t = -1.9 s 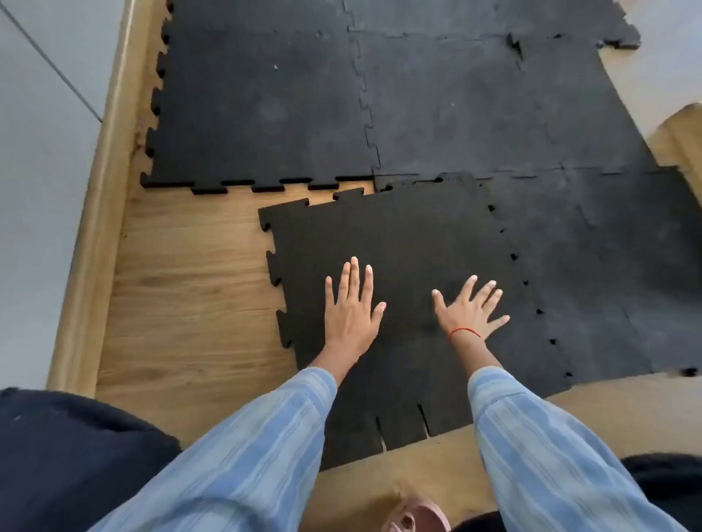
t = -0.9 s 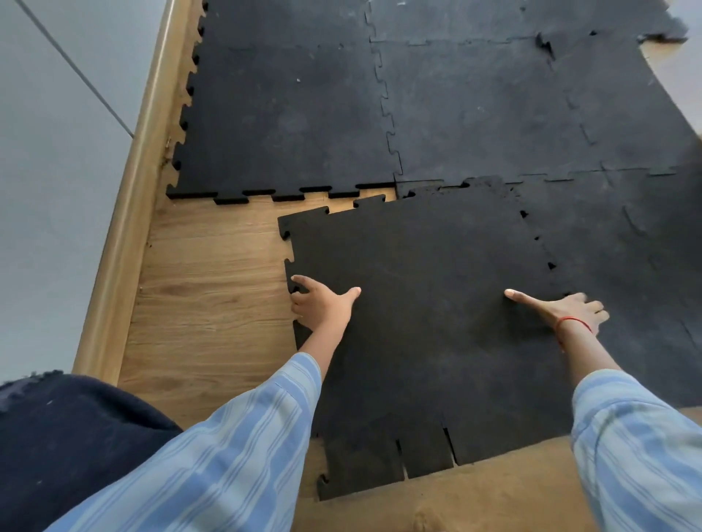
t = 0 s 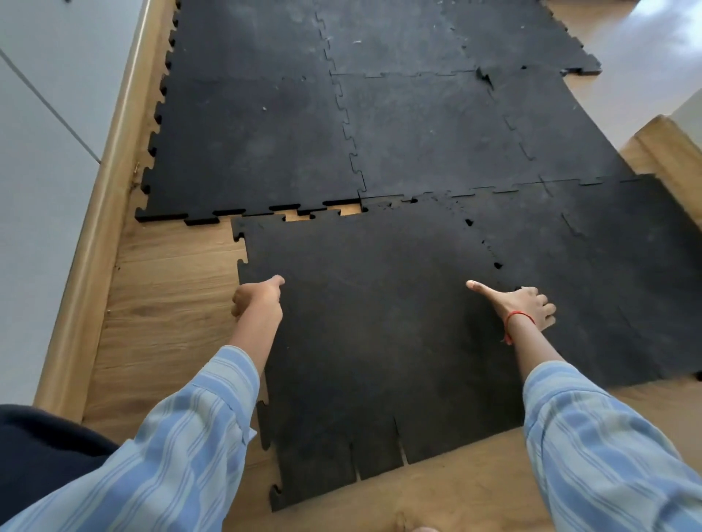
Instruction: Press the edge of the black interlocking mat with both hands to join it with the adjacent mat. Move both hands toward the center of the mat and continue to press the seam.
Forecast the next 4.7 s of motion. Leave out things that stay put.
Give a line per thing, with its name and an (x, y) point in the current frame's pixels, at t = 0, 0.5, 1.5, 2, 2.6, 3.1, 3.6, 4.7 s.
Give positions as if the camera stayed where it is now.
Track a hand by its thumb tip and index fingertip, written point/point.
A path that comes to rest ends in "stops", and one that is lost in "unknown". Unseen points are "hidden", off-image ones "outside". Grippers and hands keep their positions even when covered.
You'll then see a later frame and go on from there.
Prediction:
black interlocking rubber mat tile: (380, 331) (317, 334) (254, 315) (263, 311) (267, 311) (263, 311) (261, 318) (263, 312)
left hand: (284, 278)/(258, 294) (205, 264)/(186, 277) (252, 309)/(222, 269) (256, 316)/(238, 257) (249, 261)/(211, 227) (244, 256)/(214, 207) (243, 261)/(213, 208) (257, 261)/(220, 211)
right hand: (471, 278)/(525, 300) (427, 265)/(446, 294) (367, 310)/(411, 303) (333, 294)/(379, 285) (331, 248)/(358, 217) (332, 261)/(372, 226) (331, 269)/(373, 235) (301, 258)/(288, 198)

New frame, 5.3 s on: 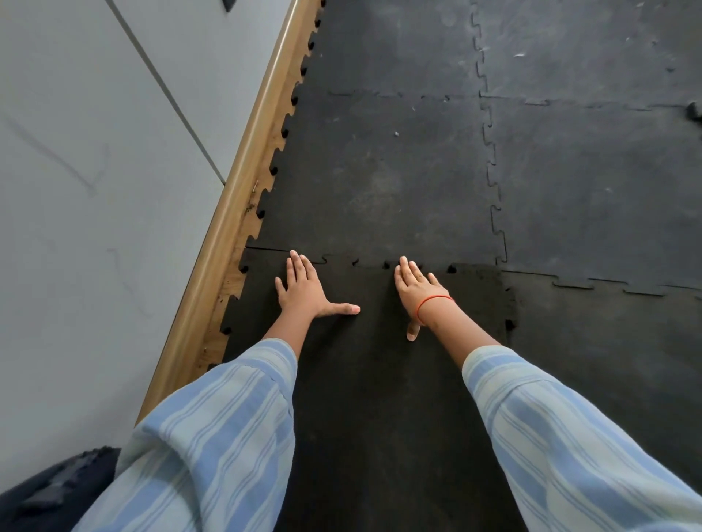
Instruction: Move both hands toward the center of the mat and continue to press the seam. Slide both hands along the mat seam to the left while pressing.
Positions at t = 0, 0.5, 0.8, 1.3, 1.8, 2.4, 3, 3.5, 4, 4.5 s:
left hand: (358, 309)/(301, 255) (391, 306)/(380, 266) (402, 304)/(395, 266) (423, 312)/(417, 274) (496, 334)/(508, 305) (505, 407)/(496, 321) (506, 407)/(496, 321) (515, 471)/(513, 354) (519, 466)/(513, 359) (510, 415)/(518, 367)
right hand: (414, 337)/(400, 264) (413, 337)/(450, 266) (427, 336)/(474, 277) (456, 332)/(496, 306) (481, 368)/(517, 349) (516, 435)/(563, 417) (525, 470)/(566, 430) (520, 500)/(563, 435) (537, 522)/(554, 493) (492, 484)/(517, 457)

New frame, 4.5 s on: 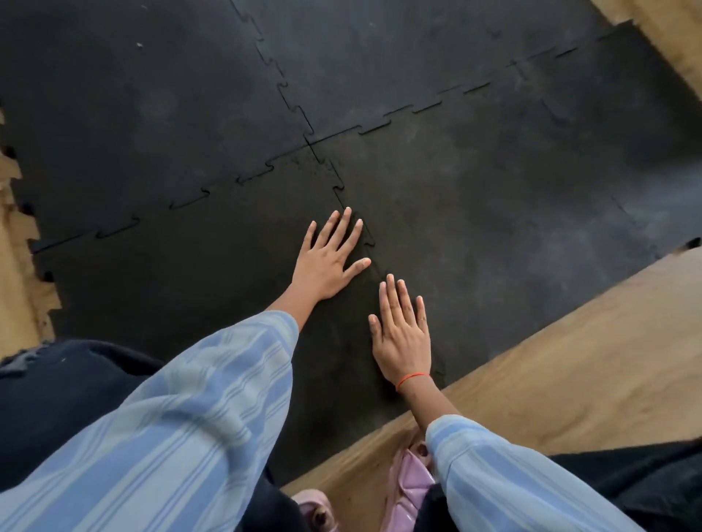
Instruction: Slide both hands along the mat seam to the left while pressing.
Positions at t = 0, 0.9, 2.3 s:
left hand: (366, 258)/(358, 217) (289, 227)/(272, 195) (149, 251)/(75, 237)
right hand: (374, 314)/(386, 285) (329, 228)/(325, 195) (190, 255)/(193, 200)

